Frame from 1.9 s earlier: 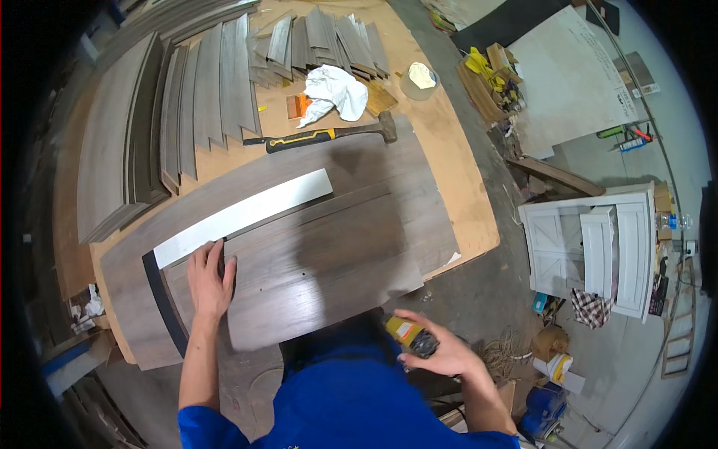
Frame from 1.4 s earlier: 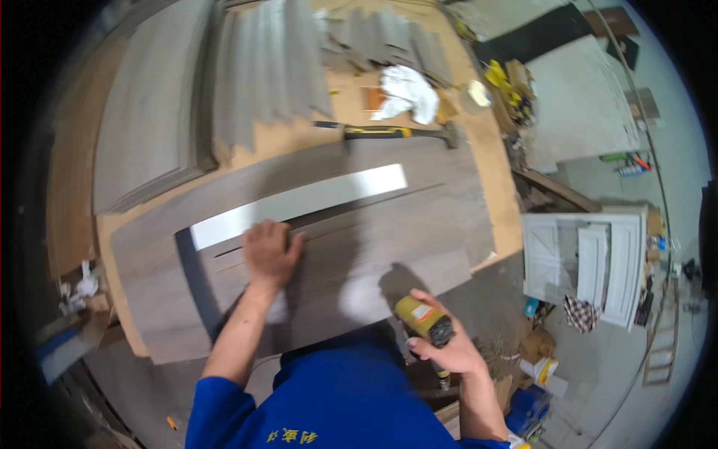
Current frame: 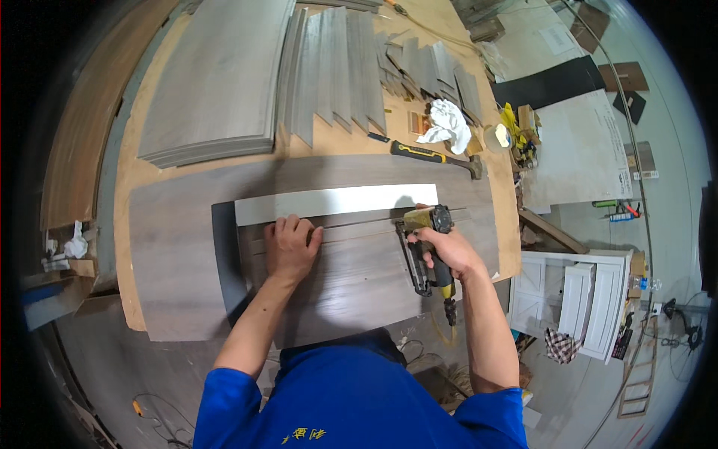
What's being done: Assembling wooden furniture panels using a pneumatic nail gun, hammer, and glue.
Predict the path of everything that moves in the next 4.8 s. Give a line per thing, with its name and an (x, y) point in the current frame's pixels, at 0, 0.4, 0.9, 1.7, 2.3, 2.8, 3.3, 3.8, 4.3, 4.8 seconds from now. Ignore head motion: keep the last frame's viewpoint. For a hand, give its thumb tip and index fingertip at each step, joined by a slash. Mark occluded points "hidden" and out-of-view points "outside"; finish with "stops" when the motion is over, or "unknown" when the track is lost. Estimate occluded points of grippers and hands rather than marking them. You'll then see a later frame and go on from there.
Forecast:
yellow pneumatic nail gun: (427, 241) (442, 271) (429, 343) (413, 340) (449, 327) (496, 302) (505, 266) (512, 262) (316, 301) (291, 294)
grey wooden framed door panel: (359, 275) (373, 277) (371, 269) (365, 267) (377, 263) (382, 261) (377, 253) (365, 259) (361, 284) (361, 284)
left hand: (321, 232)/(312, 233) (321, 242)/(313, 231) (358, 321)/(370, 290) (360, 321)/(371, 291) (354, 319)/(368, 289) (353, 323)/(356, 290) (269, 281)/(245, 275) (270, 282)/(249, 277) (287, 303)/(275, 301) (292, 304)/(278, 301)
right hand: (419, 237)/(417, 213) (433, 268)/(436, 230) (419, 350)/(425, 310) (403, 345)/(409, 308) (439, 332)/(442, 299) (484, 302)/(488, 275) (499, 262)/(492, 240) (510, 250)/(505, 224) (309, 302)/(290, 263) (287, 294)/(279, 257)

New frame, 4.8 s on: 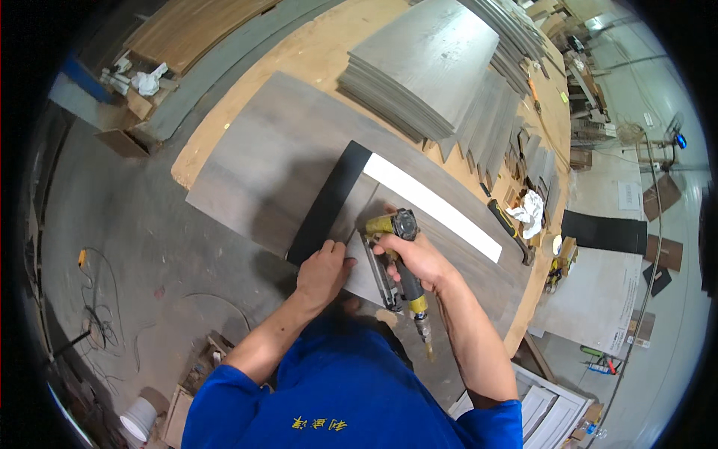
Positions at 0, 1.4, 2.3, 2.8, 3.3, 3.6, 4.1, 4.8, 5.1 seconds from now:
yellow pneumatic nail gun: (392, 249) (530, 297) stops
hammer with yellow and black handle: (512, 231) (512, 231) (512, 231) (512, 231) (512, 231) (512, 231) (498, 224) (559, 249) (571, 260)
grey wooden framed door panel: (409, 286) (413, 272) (464, 296) (465, 302) (461, 303) (478, 283) (487, 288) (484, 289) (478, 288)
left hand: (353, 264)/(341, 255) (342, 208)/(321, 204) (364, 243)/(354, 249) (308, 231)/(311, 224) (287, 217)/(286, 207) (408, 233)/(402, 212) (510, 309)/(531, 305) stops
right hand: (382, 248)/(381, 218) (489, 297)/(500, 288) (540, 334)/(539, 323) (536, 344)/(536, 328) (537, 344)/(538, 328) (538, 319)/(534, 307) (505, 231)/(501, 229) (545, 255)/(534, 248) (550, 263)/(548, 259)

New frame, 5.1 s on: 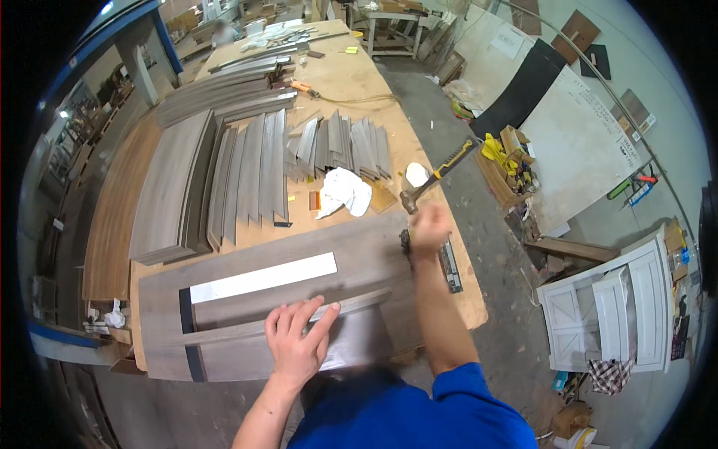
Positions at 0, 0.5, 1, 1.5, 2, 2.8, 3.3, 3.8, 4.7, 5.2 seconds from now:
hammer with yellow and black handle: (435, 176) (444, 191) (457, 203) (449, 263) (411, 282) (440, 292) (417, 292) (394, 241) (369, 220) (369, 220)
grey wooden framed door panel: (275, 327) (283, 321) (283, 321) (279, 324) (280, 324) (298, 331) (306, 334) (290, 319) (252, 324) (272, 350)
left hand: (321, 328)/(336, 308) (316, 335)/(329, 317) (325, 330)/(339, 309) (345, 316)/(357, 299) (346, 316)/(359, 299) (337, 319)/(358, 304) (347, 316)/(369, 304) (284, 327)/(289, 318) (164, 324)/(150, 330) (176, 349)/(194, 348)
right hand: (417, 205)/(418, 202) (432, 204)/(438, 193) (466, 216)/(466, 209) (462, 282)/(461, 271) (420, 301)/(430, 297) (438, 306)/(422, 313) (419, 310)/(402, 320) (398, 257)/(393, 239) (431, 276)/(411, 263) (430, 315)/(414, 305)

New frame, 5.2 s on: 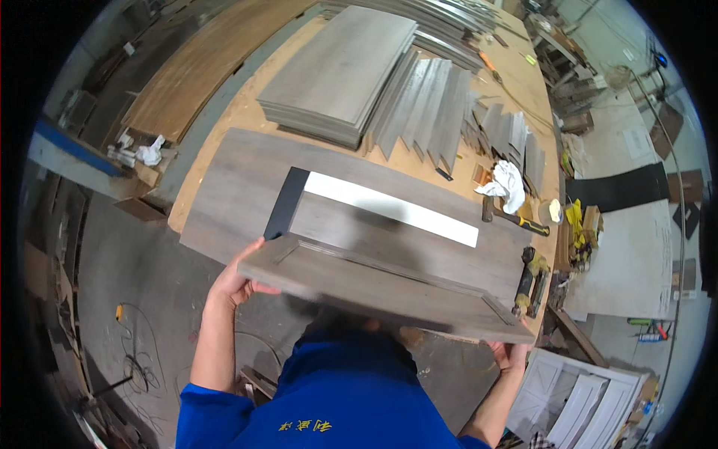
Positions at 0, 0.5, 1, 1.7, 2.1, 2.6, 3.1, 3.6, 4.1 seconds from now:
grey wooden framed door panel: (387, 290) (415, 264) (411, 276) (412, 268) (367, 319) (263, 437) outside outside outside
left hand: (259, 238)/(275, 243) (278, 218)/(300, 206) (280, 212)/(297, 206) (288, 250)/(289, 241) (274, 382)/(268, 371) outside outside outside outside
right hand: (520, 322)/(507, 308) (551, 320)/(544, 296) (548, 315)/(537, 298) (510, 308)/(505, 301) (487, 286)/(480, 280) (279, 383)/(276, 376) outside (269, 379)/(275, 374) (363, 349)/(365, 348)

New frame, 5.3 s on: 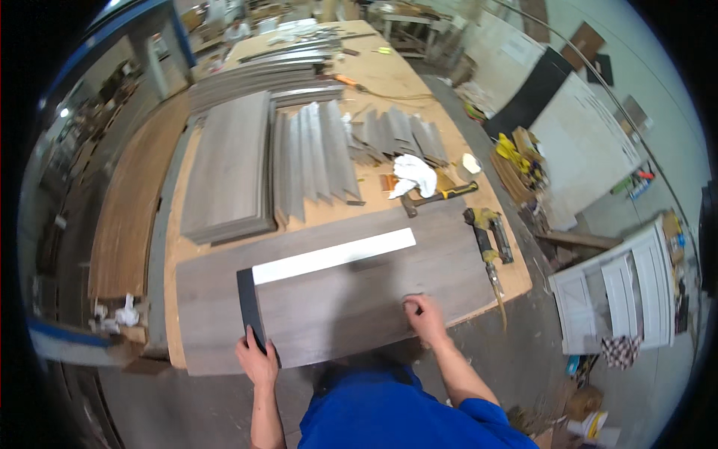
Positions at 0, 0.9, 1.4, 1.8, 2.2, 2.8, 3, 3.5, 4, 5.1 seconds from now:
jig board with white and black strips: (331, 286) (312, 326) (320, 332) (354, 301) (479, 334) (540, 401) (563, 387) (594, 271) (598, 177) (585, 175)
left hand: (268, 344)/(247, 329) (251, 388)/(258, 386) (216, 406)/(223, 395) (218, 361)/(221, 335) (471, 328)/(474, 316) (541, 351)/(541, 356) (549, 354)/(554, 364) (567, 282)/(559, 293) (514, 261)/(503, 269) (543, 219)/(538, 225)
right hand: (411, 306)/(412, 300) (450, 268)/(456, 253) (454, 330)/(465, 318) (496, 411)/(504, 401) outside outside (590, 434)/(594, 425) (642, 259)/(639, 255) (624, 166)/(622, 163) (608, 165)/(608, 161)

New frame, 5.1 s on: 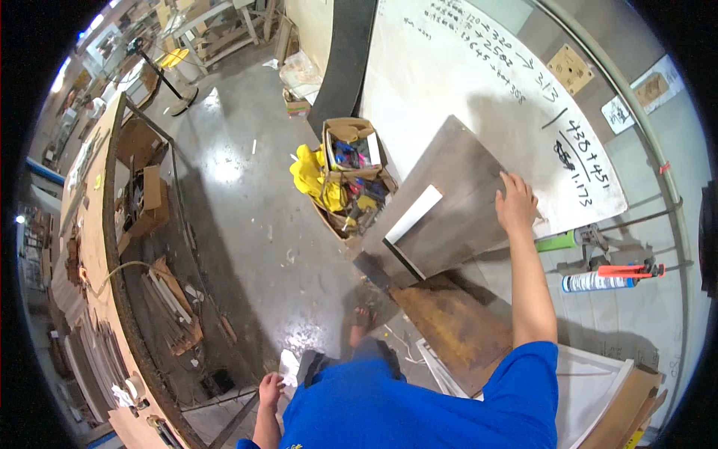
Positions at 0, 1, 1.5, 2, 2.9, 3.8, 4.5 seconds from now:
left hand: (276, 373)/(278, 372) (249, 321)/(261, 327) (207, 218)/(213, 221) (203, 216)/(207, 220) (188, 198)/(193, 200) (281, 247)/(292, 247) (310, 308)/(311, 301)
right hand: (499, 191)/(503, 175) (310, 270)/(312, 264) (307, 207)/(310, 209) (288, 128)/(289, 129) (256, 120)/(259, 124) (239, 172)/(239, 176) (208, 269)/(213, 271)

